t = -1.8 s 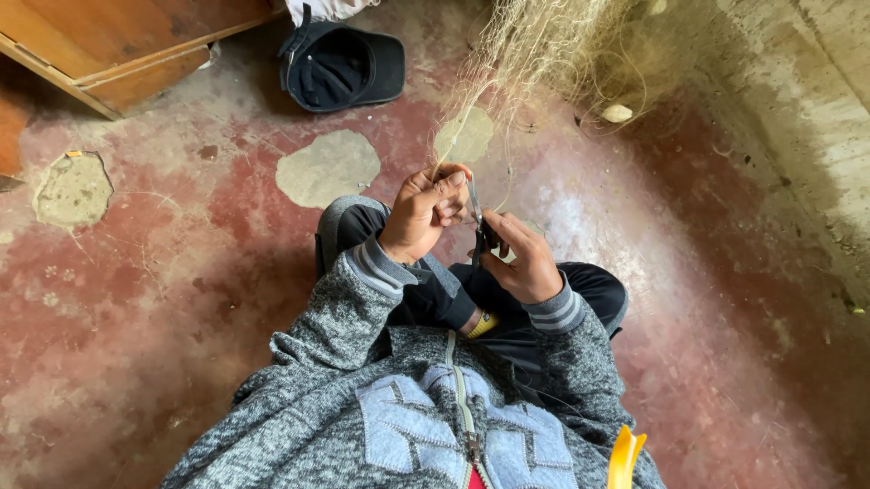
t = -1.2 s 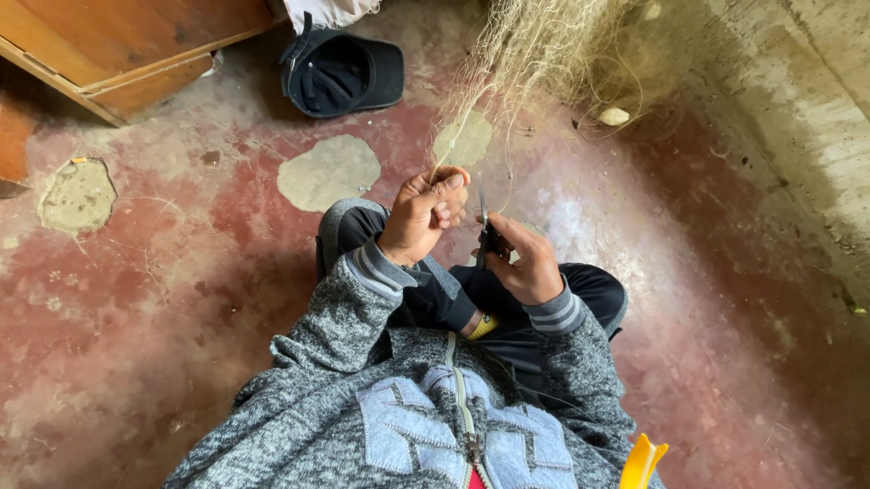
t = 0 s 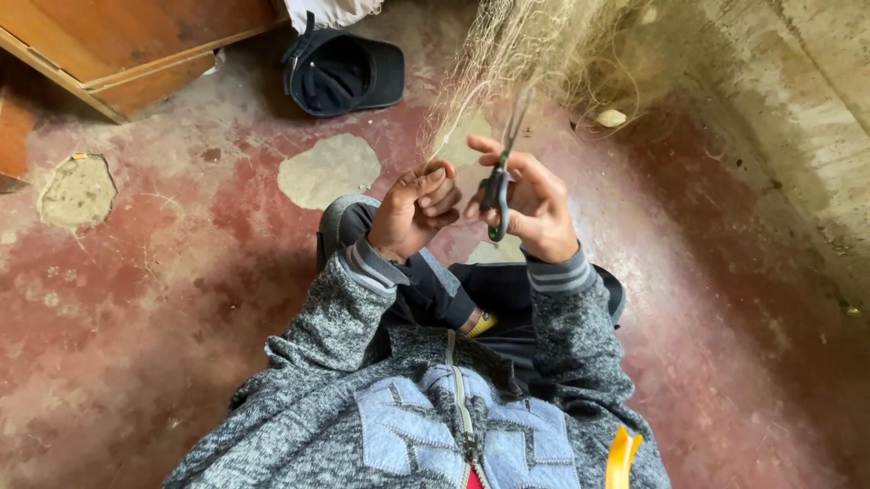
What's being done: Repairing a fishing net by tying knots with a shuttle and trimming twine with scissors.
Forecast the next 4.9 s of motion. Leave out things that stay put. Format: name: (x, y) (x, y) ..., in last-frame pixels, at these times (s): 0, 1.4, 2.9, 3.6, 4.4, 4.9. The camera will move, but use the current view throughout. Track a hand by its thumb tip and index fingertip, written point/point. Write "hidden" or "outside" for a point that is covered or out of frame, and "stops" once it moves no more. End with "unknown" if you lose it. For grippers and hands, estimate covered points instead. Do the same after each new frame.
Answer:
pale tangled fishing net: (514, 48) (503, 52) (547, 73) (538, 80) (531, 81) (518, 66)
black-handled scissors: (502, 170) (518, 227) (547, 251) (547, 251) (547, 251) (527, 228)
left hand: (442, 172)/(454, 169) (441, 185)/(437, 178) (467, 166)/(468, 163) (479, 169)/(483, 183) (473, 186)/(472, 194) (442, 177)/(446, 189)
right hand: (486, 218)/(487, 158) (524, 244)/(529, 238) (553, 219)/(550, 209) (557, 224)/(549, 218) (610, 226)/(598, 222) (516, 236)/(524, 236)

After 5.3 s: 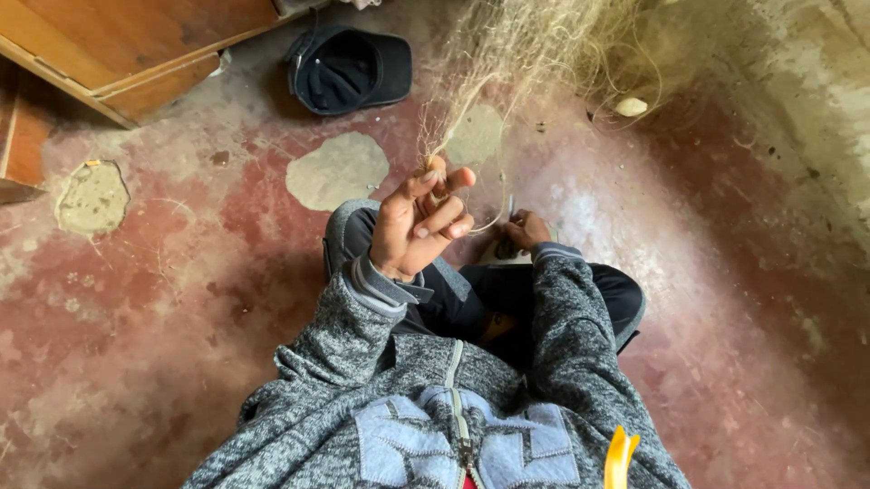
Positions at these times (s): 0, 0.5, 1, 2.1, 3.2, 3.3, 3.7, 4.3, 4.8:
pale tangled fishing net: (514, 52) (497, 46) (495, 49) (502, 75) (496, 62) (495, 62) (501, 59) (503, 59) (483, 48)
black-handled scissors: (510, 227) (477, 258) (527, 236) (676, 189) (485, 211) (490, 213) (482, 213) (479, 219) (603, 195)
left hand: (434, 176)/(437, 184) (424, 172)/(425, 181) (426, 178)/(427, 186) (436, 168)/(438, 177) (425, 177)/(428, 186) (425, 177)/(426, 187) (425, 180)/(429, 190) (426, 180)/(427, 191) (418, 159)/(422, 169)
right hand: (502, 226)/(509, 225) (487, 275)/(481, 246) (552, 274)/(552, 225) (666, 203)/(688, 163) (507, 205)/(503, 184) (512, 206)/(508, 185) (504, 207)/(499, 185) (501, 210)/(493, 187) (594, 216)/(606, 192)

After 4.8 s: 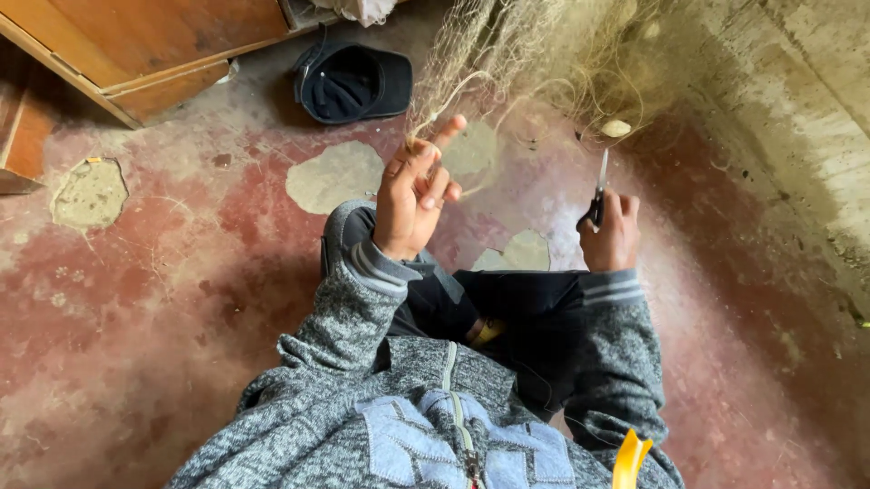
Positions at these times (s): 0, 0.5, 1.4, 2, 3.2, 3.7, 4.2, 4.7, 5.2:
pale tangled fishing net: (496, 48) (503, 52) (507, 65) (517, 59) (497, 79) (510, 83) (517, 85) (510, 85) (509, 87)
black-handled scissors: (598, 194) (519, 241) (517, 250) stops
orange netting shuttle: (629, 460) (629, 460) (594, 327) (528, 132) (539, 68) (595, 52) (701, 73) (789, 103) (818, 127)
left hand: (431, 149)/(435, 157) (428, 149)/(435, 158) (434, 153)/(438, 165) (450, 160)/(453, 168) (459, 206)/(474, 180) (463, 205)/(464, 187) (453, 196)/(452, 182) stops
right hand: (588, 222)/(599, 198) (529, 249)/(530, 246) (584, 290)/(545, 289) (518, 145)/(502, 142) (511, 94)/(497, 88) (572, 64)/(554, 71) (698, 75)/(669, 76) (824, 99)/(808, 77) (815, 140)/(818, 130)

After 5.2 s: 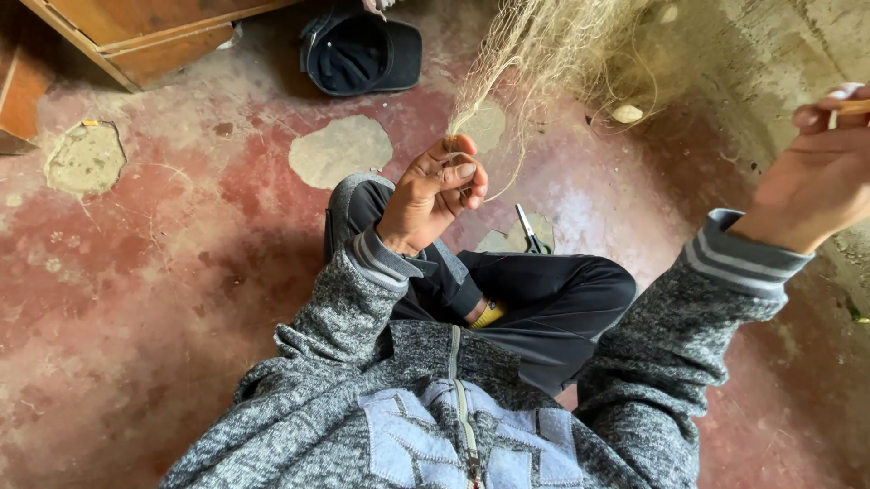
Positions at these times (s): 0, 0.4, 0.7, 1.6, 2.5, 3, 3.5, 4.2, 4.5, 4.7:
pale tangled fishing net: (537, 48) (547, 41) (545, 39) (557, 34) (555, 34) (565, 36) (558, 41) (554, 36) (555, 41) (556, 43)
orange netting shuttle: (852, 107) (648, 128) (540, 133) (529, 144) (514, 151) (549, 139) (587, 145) (505, 155) (480, 157) (508, 159)
left hand: (470, 170)/(472, 155) (474, 172)/(477, 153) (475, 177)/(476, 151) (478, 182)/(479, 155) (473, 187)/(477, 157) (476, 190)/(482, 160) (481, 184)/(482, 157) (478, 192)/(482, 163) (483, 198)/(488, 165) (489, 193)/(489, 162)
right hand: (852, 119)/(858, 107) (647, 149)/(632, 126) (540, 147)/(531, 131) (534, 148)/(527, 134) (520, 153)/(510, 139) (524, 141)/(510, 131) (576, 149)/(549, 139) (508, 157)/(505, 142) (489, 156)/(477, 144) (516, 160)/(500, 155)

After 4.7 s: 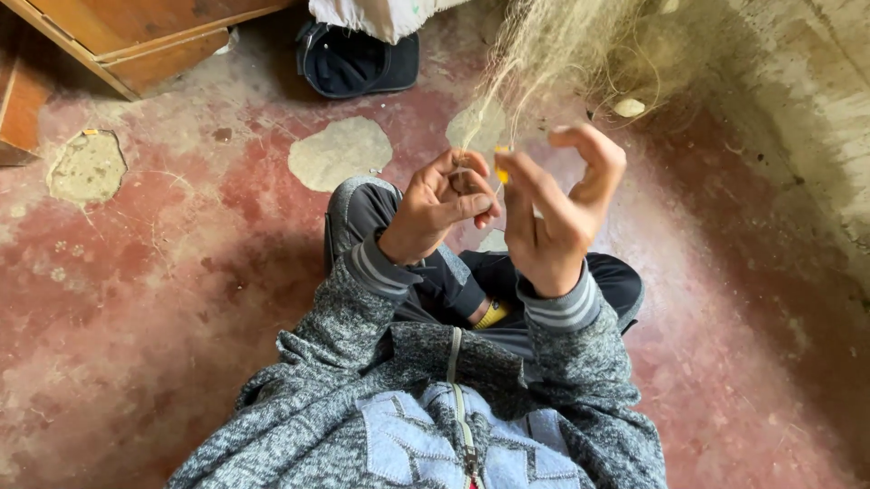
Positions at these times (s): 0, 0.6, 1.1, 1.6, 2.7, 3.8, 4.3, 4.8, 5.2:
pale tangled fishing net: (551, 48) (537, 53) (543, 47) (541, 34) (529, 42) (530, 46) (528, 49) stops
orange netting shuttle: (503, 168) (521, 252) (509, 181) (569, 218) (607, 276) (619, 255) (642, 251) (645, 252) (651, 251)
left hand: (487, 200)/(486, 169) (485, 190)/(480, 164) (487, 197)/(479, 171) (481, 186)/(473, 168) (470, 168)/(465, 158) (455, 155)/(468, 158) (461, 166)/(464, 168) (450, 161)/(462, 168) (450, 165)/(461, 167)
right hand: (511, 170)/(495, 164) (532, 258)/(508, 256) (510, 187)/(499, 169) (558, 214)/(561, 201) (585, 272)/(584, 256) (604, 251)/(595, 244) (622, 237)/(619, 238) (624, 236)/(621, 237) (630, 235)/(626, 237)

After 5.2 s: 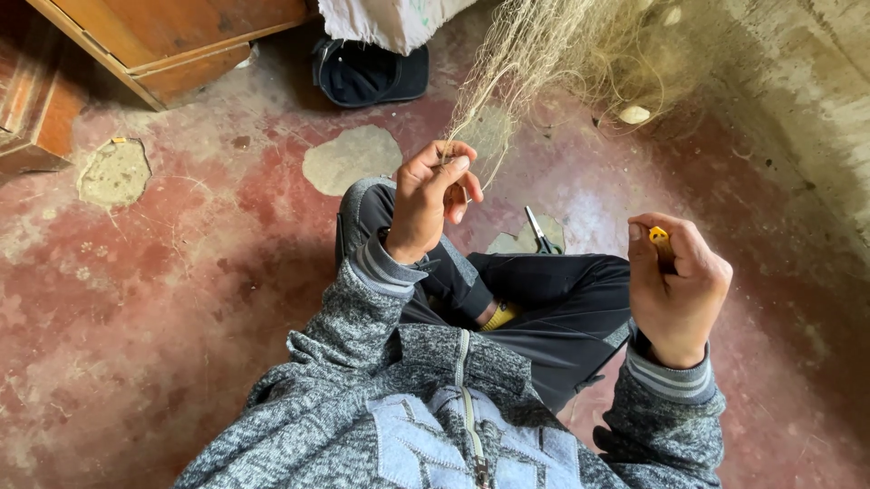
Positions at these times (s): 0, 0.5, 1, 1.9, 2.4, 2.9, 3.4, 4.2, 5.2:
pale tangled fishing net: (533, 48) (532, 49) (532, 53) (536, 58) (530, 55) (520, 52) (528, 48) (522, 45) (595, 15)
orange netting shuttle: (659, 240) (653, 236) (651, 234) (675, 251) (699, 234) (695, 161) (698, 105) (697, 64) (827, 99)
left hand: (463, 159)/(473, 161) (468, 161)/(474, 166) (468, 164)/(473, 167) (466, 163)/(470, 169) (461, 164)/(464, 176) (461, 163)/(463, 162) (452, 172)/(449, 184) (438, 161)/(447, 176) (531, 90)/(539, 91)
right hand: (639, 225)/(635, 227) (632, 221)/(628, 223) (631, 220)/(628, 222) (655, 228)/(654, 232) (688, 212)/(683, 213) (687, 155)/(679, 156) (689, 95)/(682, 104) (697, 64)/(690, 68) (828, 83)/(813, 88)

